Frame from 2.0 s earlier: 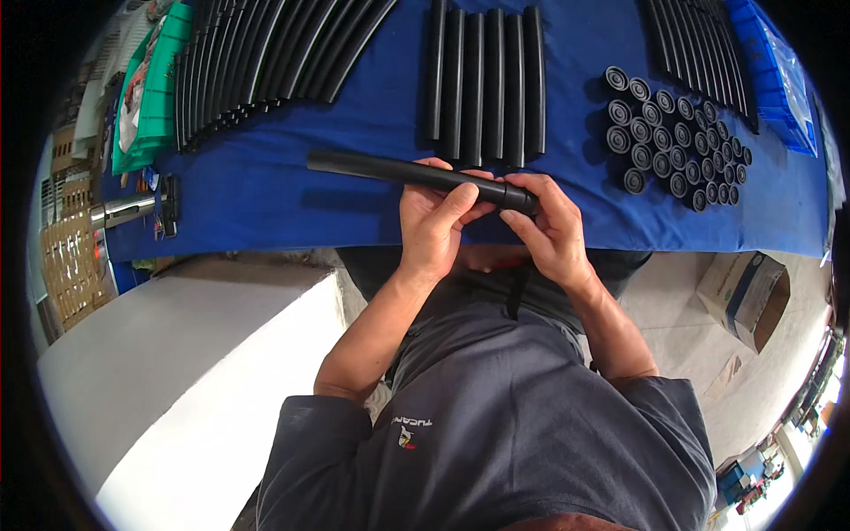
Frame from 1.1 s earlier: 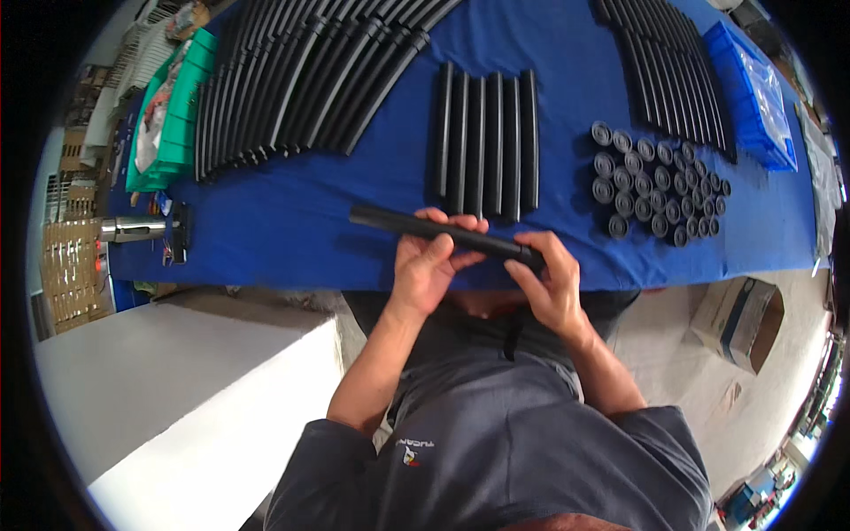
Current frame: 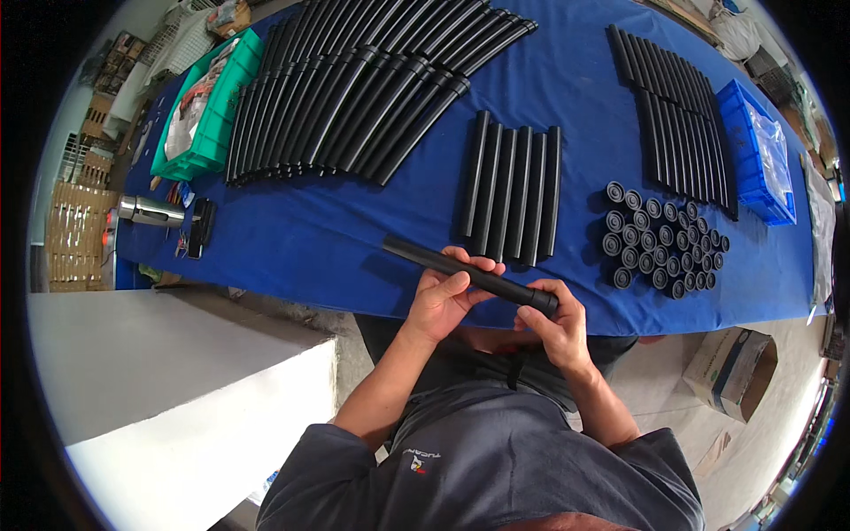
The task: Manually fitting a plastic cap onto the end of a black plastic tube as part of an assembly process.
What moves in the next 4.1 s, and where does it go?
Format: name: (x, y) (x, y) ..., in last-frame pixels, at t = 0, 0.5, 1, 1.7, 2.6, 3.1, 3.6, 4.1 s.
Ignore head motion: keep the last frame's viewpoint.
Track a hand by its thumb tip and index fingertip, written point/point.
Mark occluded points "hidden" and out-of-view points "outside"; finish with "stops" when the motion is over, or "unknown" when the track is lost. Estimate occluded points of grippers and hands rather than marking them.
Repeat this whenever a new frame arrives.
right hand: (521, 308)/(527, 290) (508, 313)/(518, 291) (509, 306)/(520, 284) (508, 309)/(514, 289) (508, 317)/(517, 291) (509, 320)/(516, 289) (508, 320)/(513, 297) (517, 315)/(530, 289)

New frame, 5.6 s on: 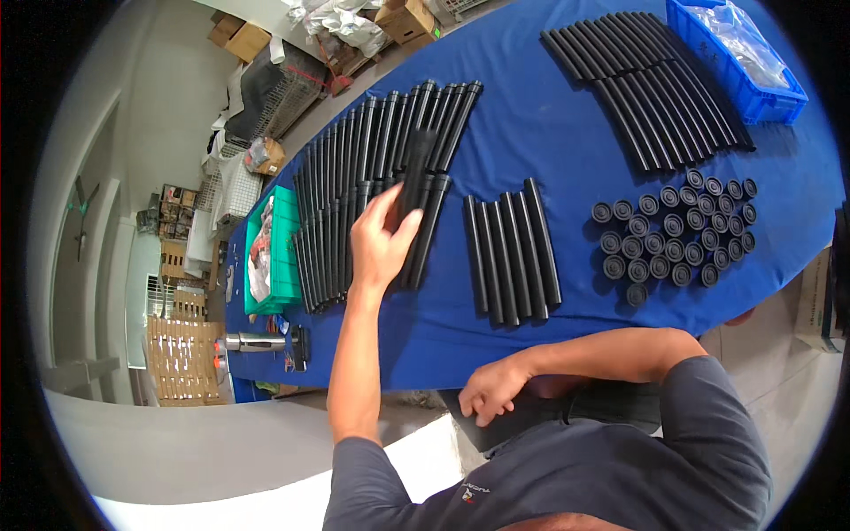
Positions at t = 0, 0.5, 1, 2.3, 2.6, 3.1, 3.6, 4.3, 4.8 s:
black plastic tube: (412, 186) (483, 112) (477, 122) (467, 138) stops
round black plastic cap: (424, 138) (499, 81) (490, 89) (489, 87) (489, 87) (489, 87) (489, 87) (489, 87) hidden
black plastic tube: (475, 255) (475, 255) (475, 255) (475, 255) (469, 253) (471, 253) (467, 254) (469, 346) (503, 355)
round black plastic cap: (602, 212) (602, 212) (602, 212) (602, 212) (598, 206) (592, 196) (583, 308) stops
left hand: (419, 210)/(404, 188) (486, 119)/(475, 109) (480, 126)/(469, 117) (476, 265)/(460, 250) (480, 260)/(461, 244) (487, 257)/(468, 244) (484, 258)/(463, 242) (472, 334)/(462, 319) (490, 361)/(478, 334)
right hand: (487, 426)/(483, 413) (483, 426)/(478, 418) (481, 424)/(476, 416) (495, 423)/(493, 409) (584, 225)/(591, 208) (596, 210)/(603, 193) (584, 322)/(589, 286) (513, 380)/(498, 341) (512, 368)/(503, 338)

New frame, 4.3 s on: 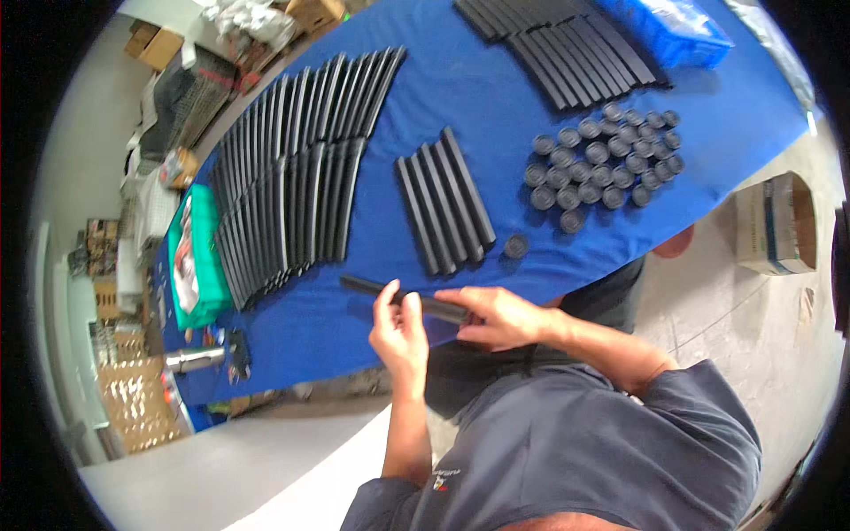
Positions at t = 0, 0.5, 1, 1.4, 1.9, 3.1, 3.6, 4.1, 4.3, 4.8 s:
black plastic tube: (408, 299) (445, 300) (448, 298) (421, 304) (432, 303) (406, 298) (403, 301) (405, 298) (404, 297) (419, 299)
round black plastic cap: (515, 247) (515, 247) (515, 247) (515, 247) (515, 247) (520, 243) (487, 284) (493, 288) (491, 287) (506, 285)
left hand: (409, 293)/(395, 281) (433, 319)/(415, 290) (427, 319)/(425, 293) (384, 316)/(381, 300) (412, 320)/(420, 302) (430, 304)/(425, 283) (440, 299)/(429, 283) (451, 295)/(438, 282) (453, 294)/(439, 282) (429, 302)/(424, 271)
right hand: (462, 332)/(437, 294) (458, 317)/(441, 291) (460, 315)/(441, 290) (461, 333)/(439, 285) (467, 317)/(440, 293) (519, 261)/(509, 232) (486, 300)/(476, 271) (492, 301)/(481, 274) (490, 301)/(481, 273) (492, 305)/(489, 277)

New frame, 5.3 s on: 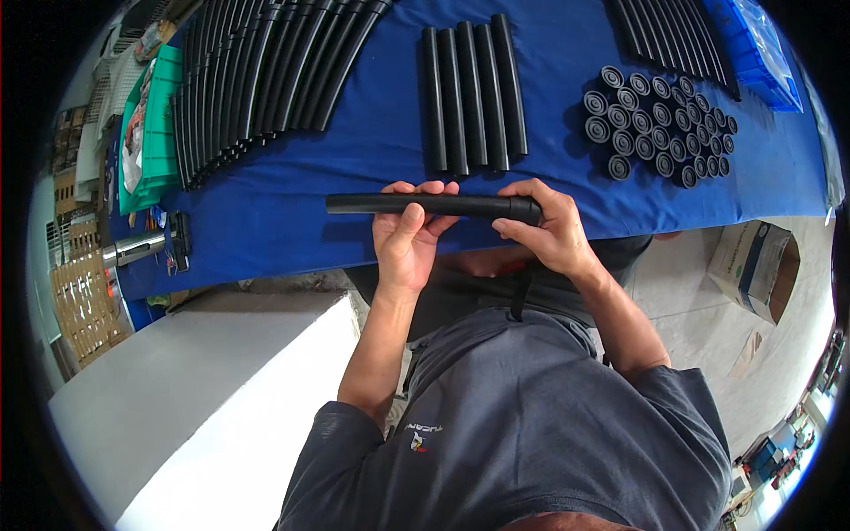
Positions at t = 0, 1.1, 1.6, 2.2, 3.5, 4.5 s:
round black plastic cap: (526, 210) (513, 216) (520, 217) (514, 219) (504, 226) (504, 226)
right hand: (498, 225)/(504, 198) (487, 225)/(491, 196) (494, 233)/(498, 202) (491, 236)/(500, 201) (476, 238)/(486, 210) (479, 238)/(489, 203)

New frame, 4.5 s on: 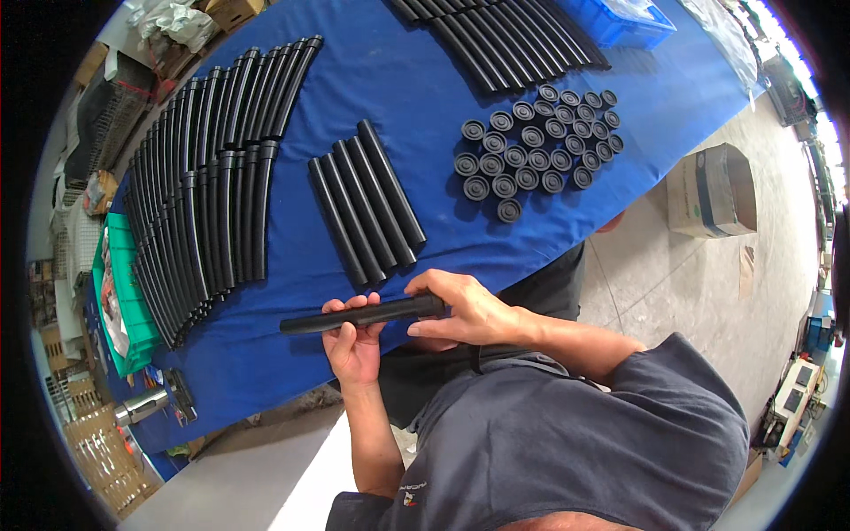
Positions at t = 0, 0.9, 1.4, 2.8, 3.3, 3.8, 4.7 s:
black plastic tube: (360, 316) (354, 311) (323, 330) (233, 205) (235, 208) (234, 208) (235, 218)
round black plastic cap: (432, 307) (426, 296) (392, 300) (239, 153) stops
left hand: (348, 325)/(340, 300) (345, 318)/(339, 295) (347, 368)/(316, 355) (241, 229)/(224, 219) (243, 229)/(225, 220) (246, 232)/(223, 224) (391, 171)/(382, 157)
right hand: (416, 324)/(413, 291) (412, 312)/(409, 286) (380, 319)/(371, 294) (392, 377)/(372, 376) (389, 378)/(371, 373) (388, 379)/(373, 375) (389, 388)/(384, 384)

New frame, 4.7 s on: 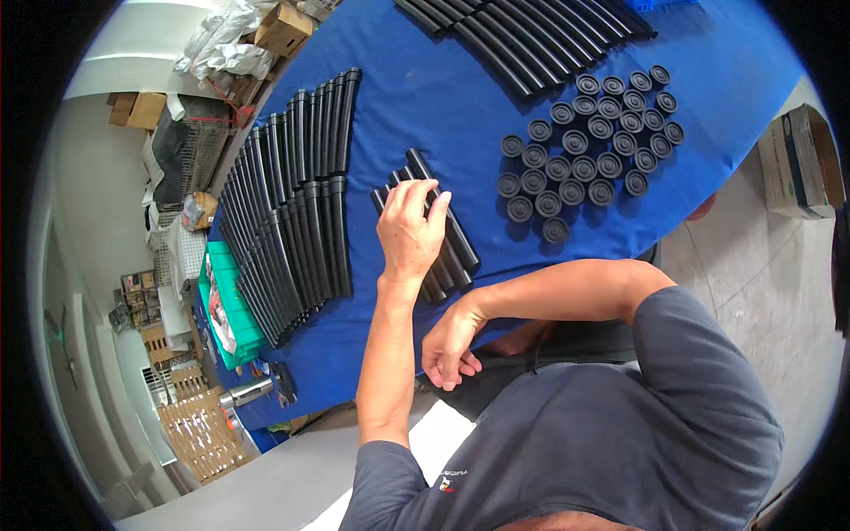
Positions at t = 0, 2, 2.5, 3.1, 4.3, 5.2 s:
black plastic tube: (402, 250) (391, 231) (396, 332) (435, 335) (428, 338) (409, 328)
left hand: (444, 197)/(433, 185) (415, 234)/(387, 210) (406, 319)/(398, 312) (441, 345)/(416, 327) (414, 346)/(420, 331) (413, 330)/(418, 311)
right hand: (449, 391)/(450, 386) (524, 282)/(517, 243) (469, 334)/(432, 314) (459, 342)/(434, 317) (463, 339)/(434, 320) (495, 286)/(485, 248)

